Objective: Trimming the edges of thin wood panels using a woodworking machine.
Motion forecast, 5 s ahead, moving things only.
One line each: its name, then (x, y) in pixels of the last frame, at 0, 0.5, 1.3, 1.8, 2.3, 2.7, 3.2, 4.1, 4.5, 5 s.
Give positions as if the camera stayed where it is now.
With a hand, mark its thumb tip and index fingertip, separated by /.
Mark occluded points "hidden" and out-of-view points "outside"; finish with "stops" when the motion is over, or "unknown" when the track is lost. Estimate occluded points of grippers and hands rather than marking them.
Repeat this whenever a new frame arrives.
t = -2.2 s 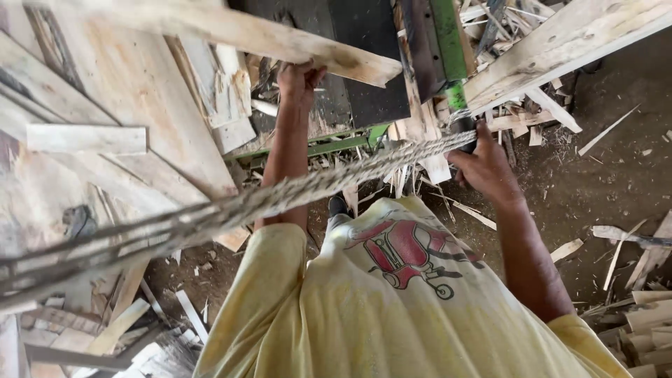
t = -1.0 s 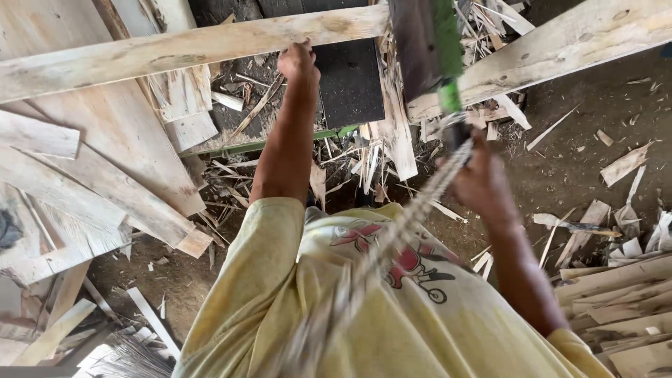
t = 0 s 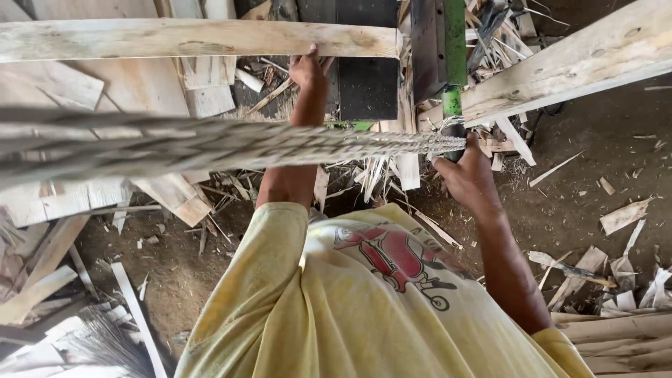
long narrow veneer strip: (184, 38) (207, 19) (204, 96) (164, 97) (6, 157) (56, 144) (62, 122) (53, 78) (60, 72) (63, 74)
green cutter blade lever: (446, 50) (416, 70) (432, 2) stops
bunch of narrow veneer strips: (100, 110) (100, 110) (100, 110) (100, 110) (100, 110) (100, 110) (100, 110) outside outside outside
left hand: (313, 45)/(305, 43) (320, 36)/(309, 39) (305, 127)/(299, 125) (257, 153)/(243, 139) (138, 169)/(85, 181) (150, 179)/(140, 175) (156, 174)/(130, 163) (110, 109)/(91, 111) (103, 110)/(110, 104) (109, 104)/(113, 100)
right hand: (437, 157)/(451, 133) (408, 174)/(421, 162) (422, 158)/(421, 152) (340, 187)/(339, 171) (263, 201)/(254, 186) (252, 180)/(247, 162) (188, 160)/(184, 131) (147, 87)/(155, 69) (128, 93)/(146, 79) (124, 95)/(131, 71)

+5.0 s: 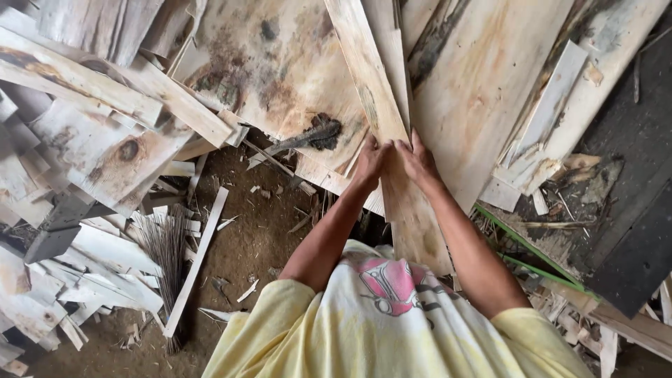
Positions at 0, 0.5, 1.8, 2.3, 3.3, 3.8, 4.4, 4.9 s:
long narrow veneer strip: (376, 94) (358, 104) (325, 67) outside hidden hidden hidden hidden
bunch of narrow veneer strips: (396, 84) (388, 95) (313, 67) outside hidden hidden hidden hidden
short pale veneer strip: (552, 97) (552, 97) (552, 97) (552, 97) (552, 97) (552, 97) (515, 121) (502, 132)
left hand: (389, 135)/(383, 130) (368, 144)/(365, 143) (330, 109)/(331, 106) (32, 120)/(17, 108) (361, 192)/(349, 164) (389, 195)/(374, 166) (379, 203)/(377, 167) (429, 196)/(423, 169)
right hand: (399, 136)/(412, 124) (397, 130)/(419, 115) (380, 202)/(386, 171) (112, 138)/(92, 109) (443, 225)/(465, 214) (464, 159)/(483, 149) (481, 161)/(484, 151) (469, 195)/(475, 192)

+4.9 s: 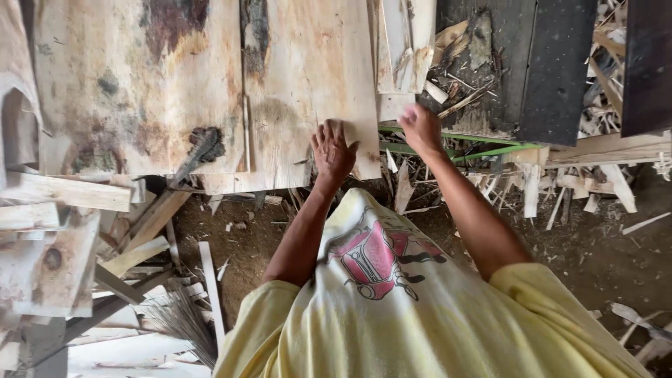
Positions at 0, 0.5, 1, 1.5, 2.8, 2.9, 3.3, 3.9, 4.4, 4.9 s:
short pale veneer strip: (397, 34) (395, 25) (408, 23) (392, 116) hidden hidden hidden hidden hidden hidden
wide veneer sheet with gray bark streak: (310, 68) (310, 68) (310, 68) (310, 68) (273, 45) (267, 43) (279, 41) (304, 48) (263, 43) (263, 43)
dark bark scrap: (203, 148) (203, 148) (203, 148) (203, 148) (203, 148) (203, 148) (203, 148) (203, 148) (189, 113) (206, 135)
left hand: (356, 142)/(337, 117) (353, 153)/(336, 125) (353, 150)/(337, 119) (388, 117)/(386, 103) (324, 155)/(330, 159) (321, 161)/(327, 168) (221, 143)/(204, 137) (185, 122)/(150, 139) (211, 112)/(164, 103) (207, 137)/(186, 136)
right hand: (397, 118)/(402, 112) (385, 70)/(399, 49) (424, 64)/(420, 54) (428, 171)/(425, 159) (348, 125)/(342, 122) (342, 122)/(341, 120) (352, 117)/(353, 118) (370, 112)/(377, 96) (356, 124)/(361, 100) (348, 133)/(351, 113)

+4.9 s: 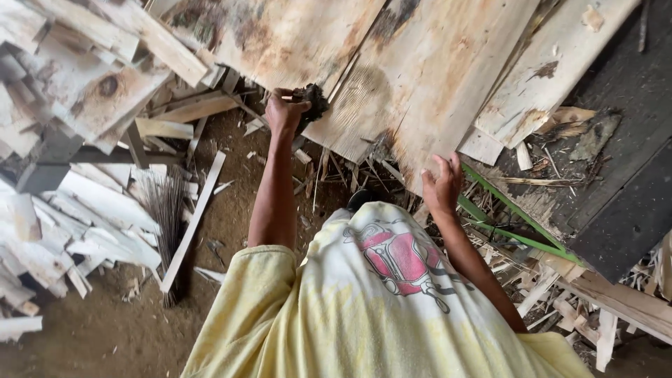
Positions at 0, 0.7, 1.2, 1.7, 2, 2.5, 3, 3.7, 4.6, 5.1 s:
wide veneer sheet with purple stain: (294, 31) (282, 14) (267, 6) (282, 4) outside (322, 0) outside (475, 33) (474, 56) (437, 52)
wide veneer sheet with reddish-brown patch: hidden hidden hidden hidden hidden hidden outside (290, 2) outside (276, 26)
left hand: (306, 106)/(290, 96) (266, 108)/(258, 98) (244, 104)/(252, 109) (259, 113)/(268, 116) (248, 159)/(264, 149) (200, 122)/(198, 115) (204, 9)/outside outside outside outside
right hand: (423, 171)/(435, 156) (327, 132)/(339, 111) (319, 132)/(341, 116) (337, 109)/(342, 108) (362, 115)/(368, 106) (380, 124)/(385, 115) (424, 102)/(450, 90) (516, 169)/(548, 170) (491, 196)/(510, 210) (337, 55)/(371, 23)

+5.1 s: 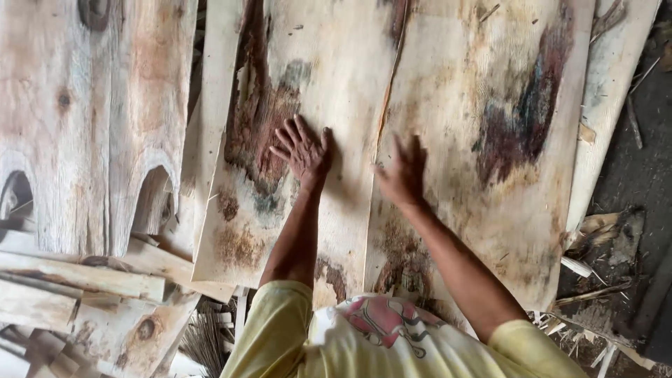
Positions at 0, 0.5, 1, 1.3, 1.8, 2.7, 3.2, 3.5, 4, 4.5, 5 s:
wide veneer sheet with purple stain: (478, 136) (477, 122) (473, 115) (525, 131) (563, 147) (649, 218) (658, 219) (657, 234) outside (666, 242) (666, 229)
wide veneer sheet with reddish-brown patch: (294, 136) (489, 139) stops
left hand: (326, 123)/(295, 112) (325, 118)/(289, 107) (389, 198)/(371, 172) (427, 279)/(420, 279) (487, 273)/(478, 263) (501, 327)/(481, 332) (515, 317)/(516, 323) (551, 359)/(558, 343) (548, 364)/(564, 367) (546, 350)/(552, 349) (530, 334)/(524, 342)
right hand: (378, 161)/(404, 128) (405, 191)/(427, 163) (542, 252)/(579, 248) (585, 249)/(585, 242) (608, 261)/(606, 252) (629, 351)/(634, 348) (624, 352)/(612, 349) (624, 364)/(614, 359) outside outside outside

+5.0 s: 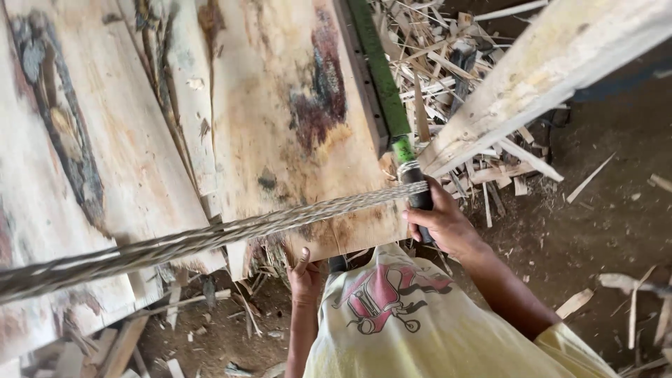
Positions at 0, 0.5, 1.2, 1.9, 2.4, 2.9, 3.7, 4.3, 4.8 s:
green cutter blade lever: (378, 71) (389, 70) (394, 80) (380, 94) (373, 89) (375, 93) (374, 106) (370, 99) (393, 89)
wide veneer sheet with purple stain: (294, 116) (296, 113) (296, 107) (295, 116) (285, 95) (282, 87) (291, 96) (282, 97) (300, 109)
left hand: (306, 256)/(305, 265) (303, 259)/(284, 251) (310, 243)/(276, 237) (322, 255)/(320, 243) (304, 227)/(304, 212) (309, 197)/(278, 195) (302, 201)/(294, 199) (284, 207)/(293, 205) (291, 193)/(297, 189)
right hand: (404, 215)/(406, 182) (411, 220)/(413, 180) (414, 219)/(417, 179) (400, 219)/(412, 187) (400, 219)/(409, 189) (399, 222)/(411, 197) (396, 222)/(408, 201) (393, 216)/(405, 190) (423, 201)/(424, 184)

